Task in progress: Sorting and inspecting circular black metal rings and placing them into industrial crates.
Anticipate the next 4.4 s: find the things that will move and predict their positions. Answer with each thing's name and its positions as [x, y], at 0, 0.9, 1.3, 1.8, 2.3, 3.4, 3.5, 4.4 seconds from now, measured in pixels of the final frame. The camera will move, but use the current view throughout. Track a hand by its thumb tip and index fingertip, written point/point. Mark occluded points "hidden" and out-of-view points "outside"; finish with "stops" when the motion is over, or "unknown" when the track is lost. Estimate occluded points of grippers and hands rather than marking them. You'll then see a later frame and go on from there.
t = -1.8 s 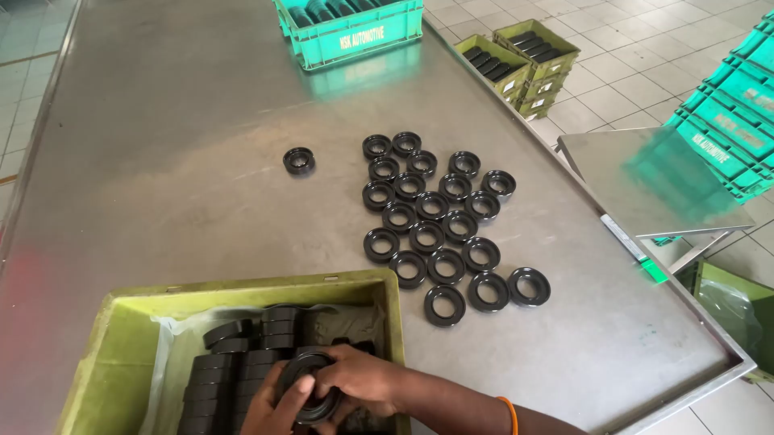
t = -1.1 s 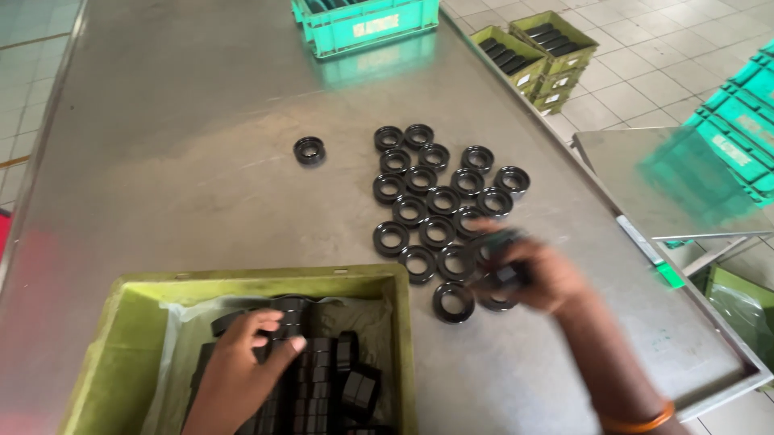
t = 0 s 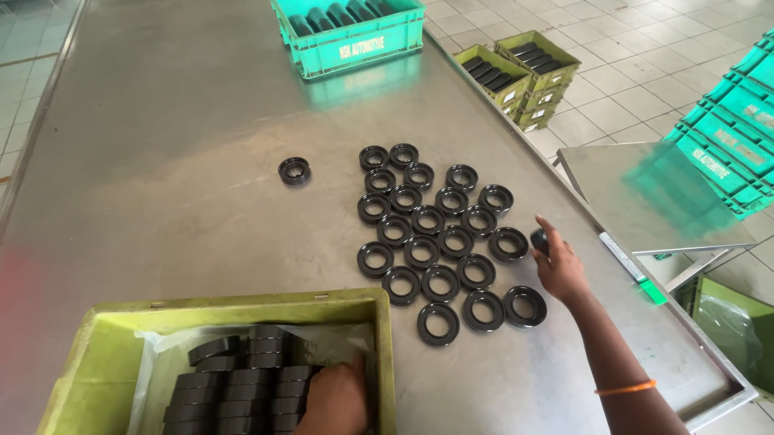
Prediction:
stack of black metal rings: [541, 243] [552, 265] [552, 265] [552, 265] [552, 265] hidden hidden hidden
stack of black metal rings: hidden [360, 392] [475, 393] [439, 367] [443, 370] hidden hidden hidden
group of black metal rings: [433, 236] [433, 236] [433, 236] [433, 236] [433, 236] [427, 205] [434, 208] [433, 211]
left hand: [364, 404]/[357, 359] [366, 409]/[352, 362] [465, 377]/[462, 361] [470, 377]/[459, 345] [511, 369]/[465, 327] [474, 263]/[441, 245] [453, 296]/[434, 276] [225, 407]/[203, 377]
right hand: [534, 253]/[534, 220] [549, 327]/[546, 306] outside/[473, 367] [518, 395]/[510, 342] [539, 368]/[528, 317] [478, 263]/[472, 230] [457, 283]/[451, 260] outside

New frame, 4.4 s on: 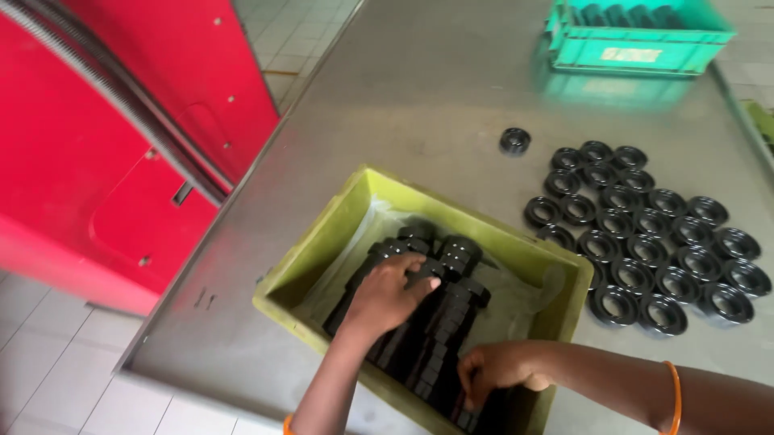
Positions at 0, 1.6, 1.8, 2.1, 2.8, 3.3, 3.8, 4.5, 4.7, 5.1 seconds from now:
stack of black metal rings: [393, 256] [426, 223] [423, 258] [654, 397] [640, 364] [645, 360] [588, 365] [599, 293] [599, 286] hidden
stack of black metal rings: [469, 408] hidden hidden [759, 407] outside [766, 392] outside outside [769, 273] hidden
group of black metal rings: [641, 236] [641, 236] [641, 236] [641, 236] [641, 236] [641, 236] [641, 236] [658, 239] [653, 238] [662, 226]
left hand: [436, 284]/[421, 257] [425, 249]/[443, 215] [431, 281]/[433, 240] [680, 414]/[660, 364] [680, 399]/[665, 351] [664, 381]/[649, 353] [670, 402]/[610, 338] [710, 361]/[635, 285] [707, 353]/[632, 276] outside/[720, 297]

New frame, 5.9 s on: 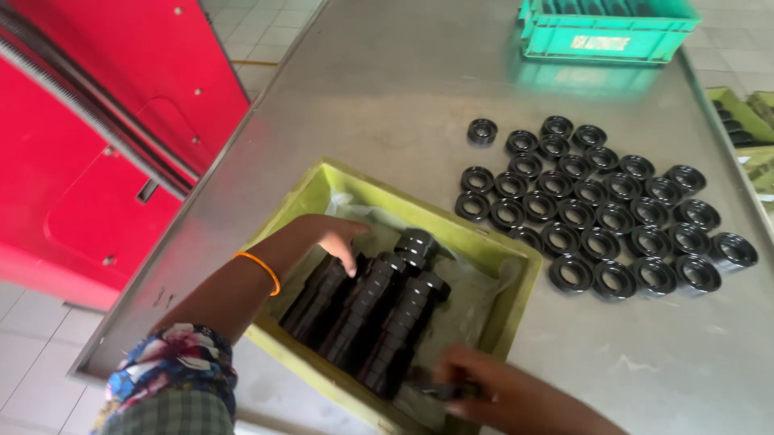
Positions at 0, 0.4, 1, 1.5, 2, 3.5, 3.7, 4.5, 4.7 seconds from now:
black metal ring: [447, 387] [616, 325] [600, 292] [600, 292] [600, 292] hidden hidden hidden hidden
stack of black metal rings: [342, 263] [356, 239] [339, 235] [353, 264] [417, 311] [609, 309] [605, 306] [616, 345] [578, 348]
stack of black metal rings: [415, 249] [415, 249] [403, 236] [470, 287] [480, 307] [668, 287] [658, 302] [713, 336] [694, 355]
left hand: [352, 272]/[371, 230] [342, 279]/[353, 262] [345, 260]/[360, 202] [372, 267]/[369, 246] [433, 316]/[427, 295] [593, 335]/[603, 291] [598, 328]/[594, 290] [614, 358]/[606, 333] [585, 370]/[572, 330]
right hand: [453, 413]/[444, 386] [604, 344]/[605, 328] [405, 252]/[387, 235] [455, 270]/[461, 240] [456, 296]/[473, 247] [653, 315]/[638, 297] [665, 299]/[651, 282] [709, 359]/[684, 340] [691, 388]/[662, 369]

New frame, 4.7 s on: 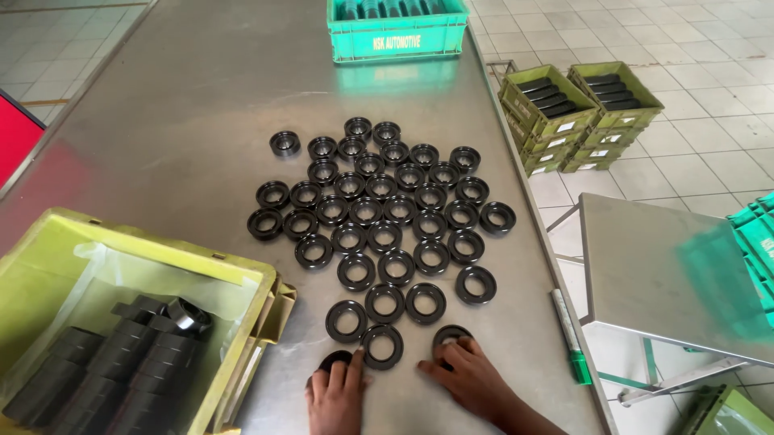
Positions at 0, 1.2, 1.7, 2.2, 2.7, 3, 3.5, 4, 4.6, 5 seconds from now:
stack of black metal rings: [339, 369] [338, 275] hidden hidden hidden hidden hidden hidden hidden hidden
stack of black metal rings: hidden hidden hidden hidden [155, 315] [151, 317] [186, 327] [138, 328] [189, 349] [381, 379]
stack of black metal rings: hidden hidden hidden hidden [181, 328] [198, 318] [231, 333] [205, 343] [247, 315] [450, 355]
group of black metal rings: [380, 217] [381, 207] [401, 208] [404, 186] [380, 219] stops
left hand: [371, 381]/[357, 345] [407, 340]/[382, 278] unknown
right hand: [447, 377]/[422, 365] [423, 286]/[426, 237] [282, 193]/[293, 170] [271, 174]/[286, 146] [164, 342]/[187, 293] [166, 347]/[202, 306] [193, 359]/[233, 309] [171, 362]/[203, 316] [225, 352]/[260, 282] [431, 376]/[438, 323]

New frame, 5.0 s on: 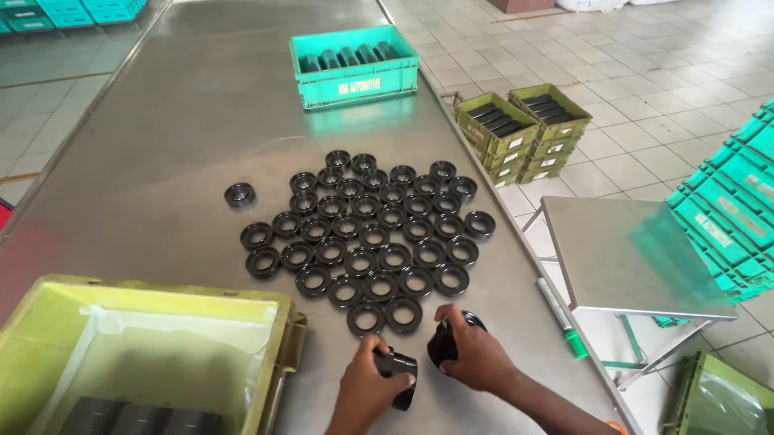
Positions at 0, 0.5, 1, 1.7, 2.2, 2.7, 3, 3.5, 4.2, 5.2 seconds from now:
stack of black metal rings: [394, 376] [390, 333] [353, 367] [327, 342] [328, 354] [328, 354] hidden hidden hidden hidden
stack of black metal rings: [452, 342] [425, 291] [457, 328] [485, 297] [498, 350] [498, 344] hidden hidden hidden hidden
group of black metal rings: [370, 236] [370, 236] [370, 236] [370, 236] [370, 236] [371, 254] [368, 241] [357, 229] [368, 189] [369, 207]
left hand: [408, 378]/[384, 351] [413, 352]/[413, 331] [386, 382]/[375, 357] [356, 343]/[344, 321] unknown
right hand: [439, 365]/[437, 315] [425, 318]/[411, 296] [445, 359]/[433, 327] [474, 315]/[467, 286] [486, 379]/[479, 353] [470, 325]/[465, 278] [416, 237]/[421, 202] [404, 209]/[408, 175] [467, 300]/[455, 272] [406, 359]/[413, 315]

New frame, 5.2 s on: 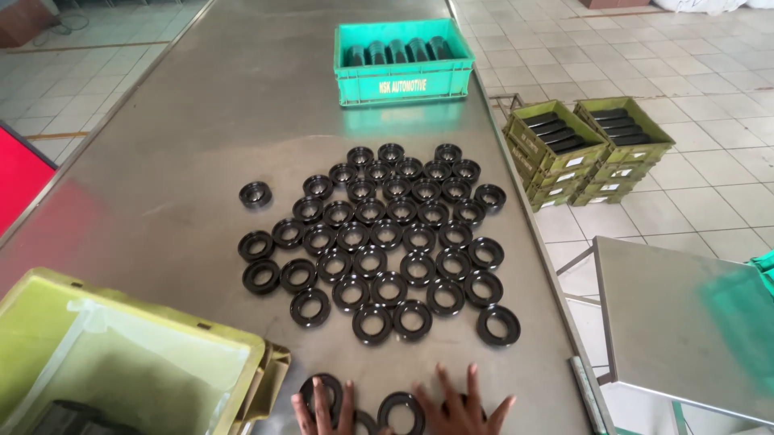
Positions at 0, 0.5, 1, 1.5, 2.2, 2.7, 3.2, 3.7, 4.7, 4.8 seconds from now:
stack of black metal rings: hidden outside outside outside outside outside [57, 434] outside [314, 415] [316, 402]
stack of black metal rings: hidden outside outside outside outside outside outside outside [540, 379] [532, 366]
group of black metal rings: [387, 242] [377, 265] [384, 253] stops
left hand: [389, 412]/[347, 375] [400, 368]/[371, 332] [115, 412]/[96, 372] [98, 420]/[134, 366] outside/[164, 375] outside/[147, 395] outside/[99, 400] outside/[244, 434] [347, 434]/[337, 391] [345, 422]/[340, 384]
right hand: [401, 428]/[418, 378] [409, 399]/[407, 351] [245, 434]/[241, 398] outside/[171, 405] outside/[158, 416] outside/[186, 405] outside/[151, 393] outside/[366, 434] [512, 399]/[516, 363] [509, 380]/[509, 348]

